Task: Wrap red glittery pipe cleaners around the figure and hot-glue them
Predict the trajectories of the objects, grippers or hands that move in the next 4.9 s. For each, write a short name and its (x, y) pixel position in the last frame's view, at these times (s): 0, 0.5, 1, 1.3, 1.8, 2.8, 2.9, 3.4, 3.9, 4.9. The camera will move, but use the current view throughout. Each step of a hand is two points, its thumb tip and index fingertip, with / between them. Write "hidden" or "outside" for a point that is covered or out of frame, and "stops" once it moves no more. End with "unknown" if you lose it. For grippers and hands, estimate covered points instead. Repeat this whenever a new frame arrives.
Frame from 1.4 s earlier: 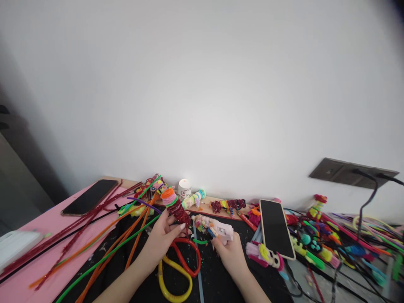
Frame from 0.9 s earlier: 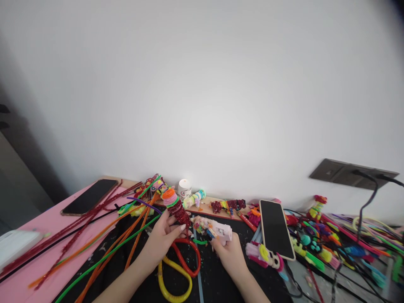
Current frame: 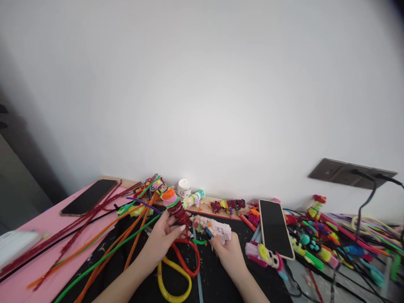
red glittery pipe cleaner figure with orange top: (176, 209) (176, 209) (174, 208) (175, 209) (185, 217) (185, 226) stops
left hand: (187, 223)/(182, 209) (187, 224)/(183, 208) (185, 221)/(181, 209) (186, 223)/(182, 209) (194, 234)/(190, 216) (194, 235)/(196, 221) (194, 237)/(196, 219) (195, 240)/(195, 217) (195, 236)/(194, 225) (191, 232)/(191, 231)
right hand: (213, 236)/(214, 246) (214, 239)/(216, 248) (219, 233)/(215, 221) (214, 239)/(213, 219) (204, 243)/(201, 249) (208, 242)/(203, 248) (208, 242)/(203, 249) (206, 241)/(203, 249) (204, 243)/(202, 252) (201, 244)/(202, 255)

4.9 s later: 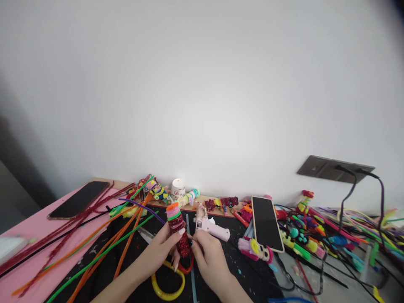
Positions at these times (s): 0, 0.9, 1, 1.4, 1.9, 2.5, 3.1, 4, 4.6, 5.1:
red glittery pipe cleaner figure with orange top: (178, 227) (179, 228) (181, 227) (183, 224) (184, 222) (183, 223) (183, 221) (182, 220) (183, 220) (183, 224)
left hand: (184, 231)/(184, 230) (186, 229)/(187, 222) (186, 229)/(188, 221) (188, 235)/(190, 219) (190, 244)/(191, 217) (190, 243)/(192, 219) (188, 241)/(187, 214) (186, 237)/(182, 214) (187, 241)/(186, 214) (187, 231)/(184, 214)
right hand: (194, 242)/(195, 252) (193, 241)/(194, 248) (193, 241)/(194, 248) (197, 236)/(198, 242) (197, 239)/(197, 244) (197, 240)/(196, 245) (197, 242)/(197, 247) (199, 241)/(194, 246) (200, 238)/(196, 243) (201, 238)/(197, 244)

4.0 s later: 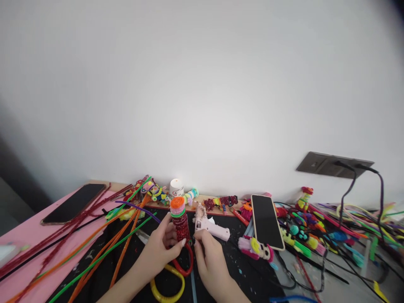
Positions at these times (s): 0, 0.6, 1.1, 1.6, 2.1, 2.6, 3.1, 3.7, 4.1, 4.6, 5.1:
red glittery pipe cleaner figure with orange top: (181, 221) (182, 220) (182, 224) (180, 224) (181, 225) (180, 224) (188, 220) (194, 215) (192, 214) (193, 215) (187, 219)
left hand: (185, 237)/(181, 214) (186, 242)/(185, 214) (186, 232)/(183, 214) (186, 231)/(181, 213) (185, 231)/(181, 213) (183, 231)/(182, 216) (181, 229)/(183, 214) (178, 224)/(179, 234) (176, 223)/(180, 232) (173, 220)/(169, 241) (188, 242)/(185, 211)
right hand: (198, 241)/(194, 246) (200, 238)/(195, 243) (200, 238)/(197, 244) (200, 236)/(198, 241) (199, 235)/(198, 241) (198, 233)/(199, 239) (203, 229)/(205, 236) (208, 227)/(208, 234) (207, 228)/(207, 235) (207, 228)/(207, 235) (202, 234)/(201, 241)

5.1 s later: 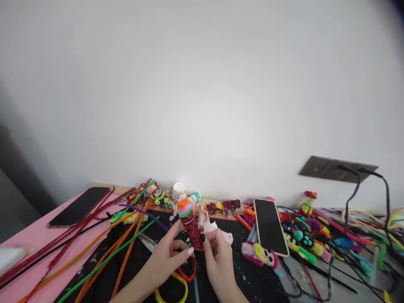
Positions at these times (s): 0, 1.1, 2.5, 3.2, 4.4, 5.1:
right hand: (205, 238)/(204, 246) (201, 246)/(199, 252) (201, 248)/(198, 254) (201, 246)/(200, 254) (199, 246)/(193, 251) (199, 243)/(196, 252)

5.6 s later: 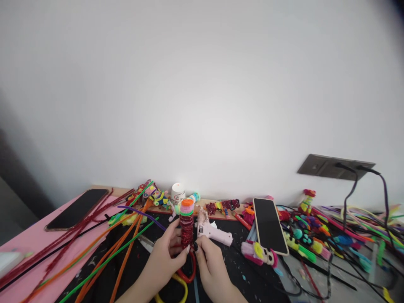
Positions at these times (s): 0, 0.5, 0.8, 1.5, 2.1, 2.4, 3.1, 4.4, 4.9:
red glittery pipe cleaner figure with orange top: (187, 224) (187, 224) (187, 224) (179, 215) (177, 213) (176, 210) (174, 210) stops
left hand: (188, 244)/(185, 218) (188, 244)/(184, 219) (187, 244)/(183, 219) (182, 233)/(176, 212) (179, 226)/(170, 207) (176, 224)/(167, 205) (175, 223)/(166, 204) (173, 222)/(164, 204) (173, 221)/(163, 203)
right hand: (198, 247)/(193, 256) (198, 246)/(194, 257) (197, 248)/(193, 259) (209, 240)/(203, 229) (217, 240)/(213, 220) (213, 232)/(210, 222) (204, 243)/(201, 244) (206, 242)/(208, 245) (213, 235)/(210, 223)

